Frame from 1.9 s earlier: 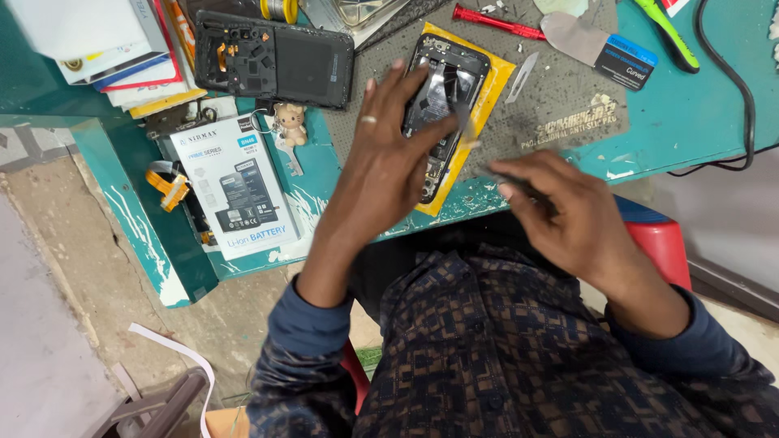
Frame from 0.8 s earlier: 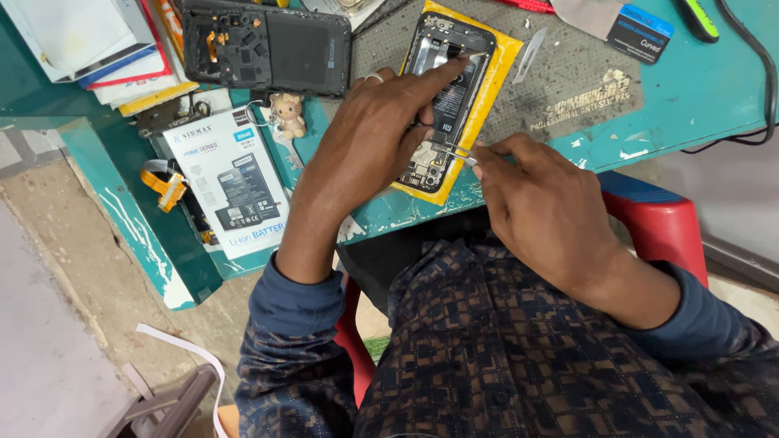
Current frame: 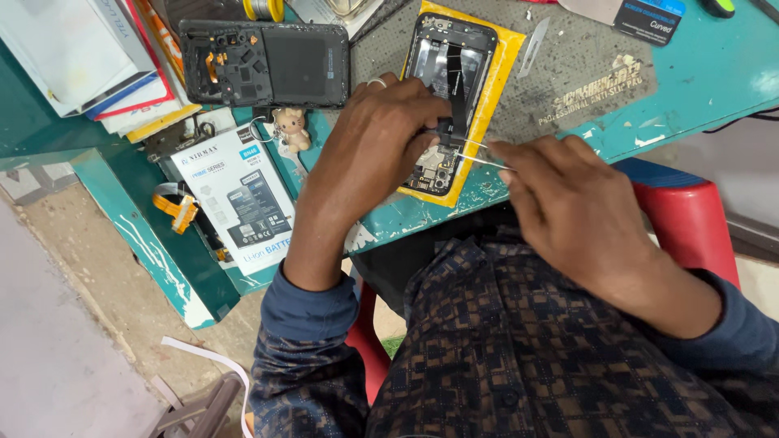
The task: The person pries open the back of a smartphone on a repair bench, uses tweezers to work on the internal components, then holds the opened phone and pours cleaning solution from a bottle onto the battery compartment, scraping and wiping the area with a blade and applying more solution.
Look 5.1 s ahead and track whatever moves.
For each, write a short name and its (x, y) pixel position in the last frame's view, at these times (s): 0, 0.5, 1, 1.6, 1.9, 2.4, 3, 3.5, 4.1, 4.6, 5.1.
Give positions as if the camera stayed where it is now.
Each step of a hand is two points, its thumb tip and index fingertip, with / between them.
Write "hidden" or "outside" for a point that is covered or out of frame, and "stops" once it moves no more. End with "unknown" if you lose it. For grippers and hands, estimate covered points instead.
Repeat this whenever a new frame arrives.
metal tweezers: (497, 159) (542, 141) (501, 130) (509, 172) (541, 150) (543, 154) stops
left hand: (433, 137)/(446, 113) (433, 145)/(433, 142) (437, 136)/(452, 125) (437, 159)/(447, 130) (433, 162)/(447, 133) (443, 164)/(454, 132) (441, 158)/(451, 130) (444, 162)/(451, 139) (431, 177)/(433, 168) (409, 154)/(405, 141) (393, 127)/(394, 98)
right hand: (509, 178)/(497, 145) (514, 145)/(517, 121) (518, 117)/(482, 103) (504, 143)/(461, 125) (483, 165)/(463, 127) (483, 169)/(465, 129) (487, 166)/(466, 125) (483, 171)/(467, 128) (484, 169)/(465, 127) (485, 173)/(465, 129) (476, 174)/(462, 127)

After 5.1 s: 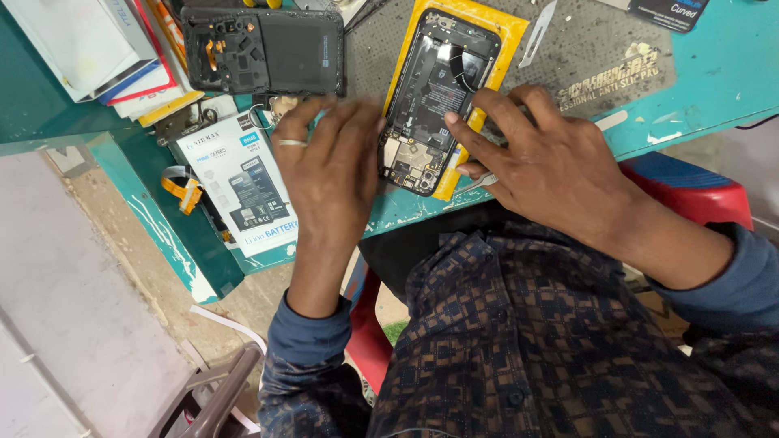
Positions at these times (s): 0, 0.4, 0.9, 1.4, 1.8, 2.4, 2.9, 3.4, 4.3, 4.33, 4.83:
metal tweezers: (533, 158) (534, 160) (529, 163) (528, 164) (529, 165) (532, 166) (531, 168) (488, 176) (489, 189) (489, 189) (474, 188)
left hand: (376, 120)/(374, 91) (424, 141)/(430, 114) (421, 142)/(426, 130) (419, 157)/(438, 130) (426, 151)/(434, 131) (427, 162)/(437, 132) (426, 161)/(423, 157) (372, 174)/(357, 182) (333, 165)/(325, 175) (334, 165)/(326, 176) (324, 158)/(305, 168)
right hand: (464, 169)/(450, 121) (465, 167)/(453, 119) (466, 177)/(453, 120) (467, 182)/(454, 119) (468, 182)/(458, 119) (468, 176)/(459, 116) (467, 180)/(457, 118) (463, 165)/(452, 130) (456, 170)/(461, 155) (455, 170)/(460, 155) (440, 165)/(443, 153)

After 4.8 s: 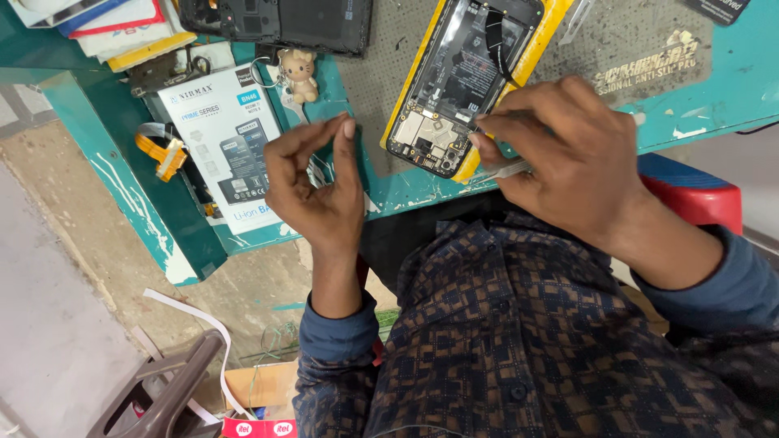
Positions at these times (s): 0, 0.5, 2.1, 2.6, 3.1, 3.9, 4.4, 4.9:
metal tweezers: (519, 167) (457, 144) hidden hidden (563, 81) outside outside outside
left hand: (347, 123)/(326, 132) (357, 130)/(341, 155) (330, 98)/(311, 103) (450, 79)/(423, 9) (465, 49)/(447, 39) outside (502, 13)/outside (507, 19)/outside
right hand: (481, 139)/(488, 126) (434, 132)/(433, 111) unknown

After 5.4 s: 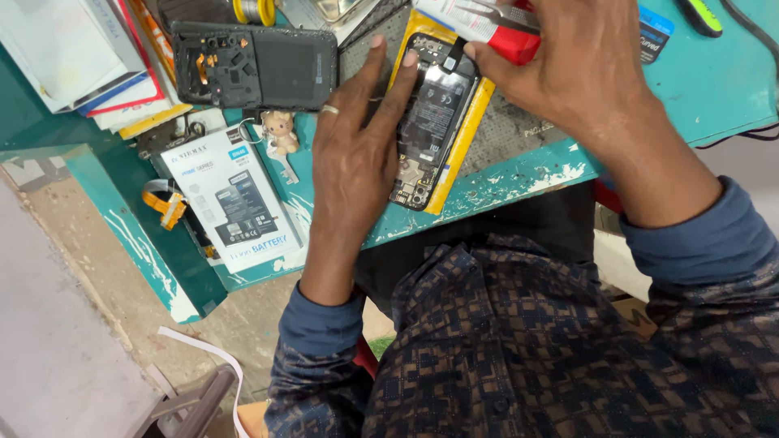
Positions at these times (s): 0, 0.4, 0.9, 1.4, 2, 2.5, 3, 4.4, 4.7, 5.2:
metal tweezers: (514, 17) (542, 8) (530, 11) (519, 15) (577, 96) (504, 166) (508, 158) hidden (443, 169) (435, 169)
red and white packet: (487, 27) (510, 21) (499, 24) (488, 26) (522, 68) stops
left hand: (387, 115)/(410, 56) (432, 64)/(388, 8) (428, 82)/(448, 41) (428, 85)/(444, 40) (357, 183)/(352, 174) (393, 152)/(398, 139) (391, 143)/(395, 136) (387, 160)/(396, 138) (389, 160)/(392, 140) (381, 162)/(387, 142)
right hand: (495, 53)/(520, 15) (502, 32)/(530, 6) unknown

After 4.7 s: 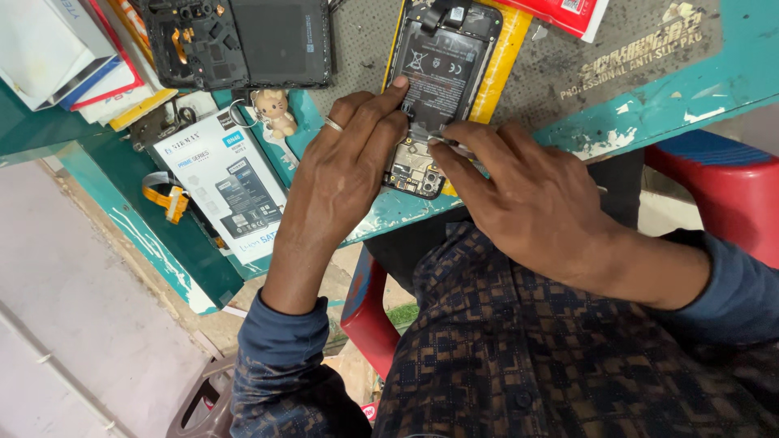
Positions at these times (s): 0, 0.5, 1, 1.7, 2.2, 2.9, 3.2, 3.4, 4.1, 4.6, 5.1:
metal tweezers: (460, 148) (450, 150) (439, 152) (524, 88) (523, 75) (524, 72) (518, 74) (512, 100) (493, 110) hidden hidden
left hand: (396, 140)/(398, 118) (387, 143)/(392, 120) (380, 143)/(384, 126) (390, 142)/(400, 113) (389, 149)/(403, 117) (399, 139)/(412, 111) (386, 151)/(410, 122) (387, 151)/(403, 124) (399, 142)/(406, 117) (403, 144)/(405, 119) (401, 134)/(406, 116)
right hand: (475, 180)/(445, 145) (456, 180)/(429, 141) (460, 171)/(445, 142) (555, 117)/(531, 87) (550, 99)/(538, 82) (559, 99)/(537, 84) (549, 94)/(525, 77) (532, 119)/(491, 99) (488, 121)/(454, 101) (486, 134)/(446, 105) (491, 119)/(450, 99)

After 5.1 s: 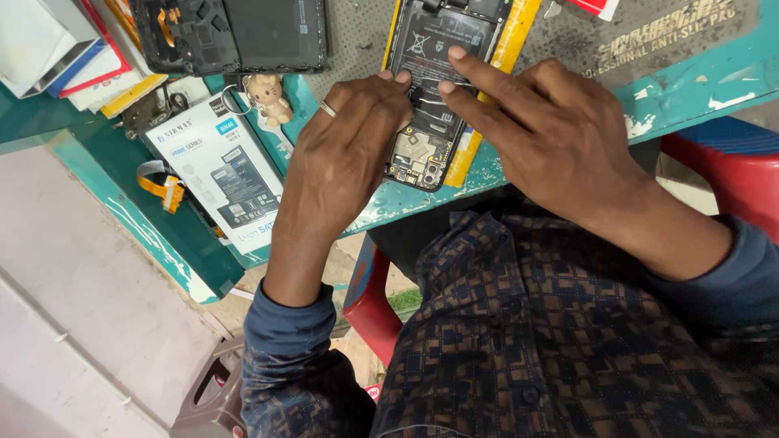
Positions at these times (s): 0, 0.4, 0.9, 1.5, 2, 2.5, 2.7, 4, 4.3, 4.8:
metal tweezers: hidden hidden (473, 98) (463, 126) (451, 111) (452, 89) stops
left hand: (399, 123)/(404, 104) (399, 118)/(402, 101) (402, 90)/(388, 92) (399, 88)/(393, 76) (371, 121)/(349, 82) (395, 158)/(356, 117) (396, 160)/(377, 137) (395, 166)/(394, 131) (393, 166)/(398, 131) (452, 163)/(412, 116)
right hand: (496, 106)/(451, 85) (501, 111)/(464, 78) (486, 103)/(471, 80) (430, 143)/(449, 92) (427, 119)/(439, 99) (431, 91)/(444, 77) (433, 91)/(446, 78) (431, 94)/(450, 73) (437, 95)/(447, 73) (439, 101)/(452, 79)

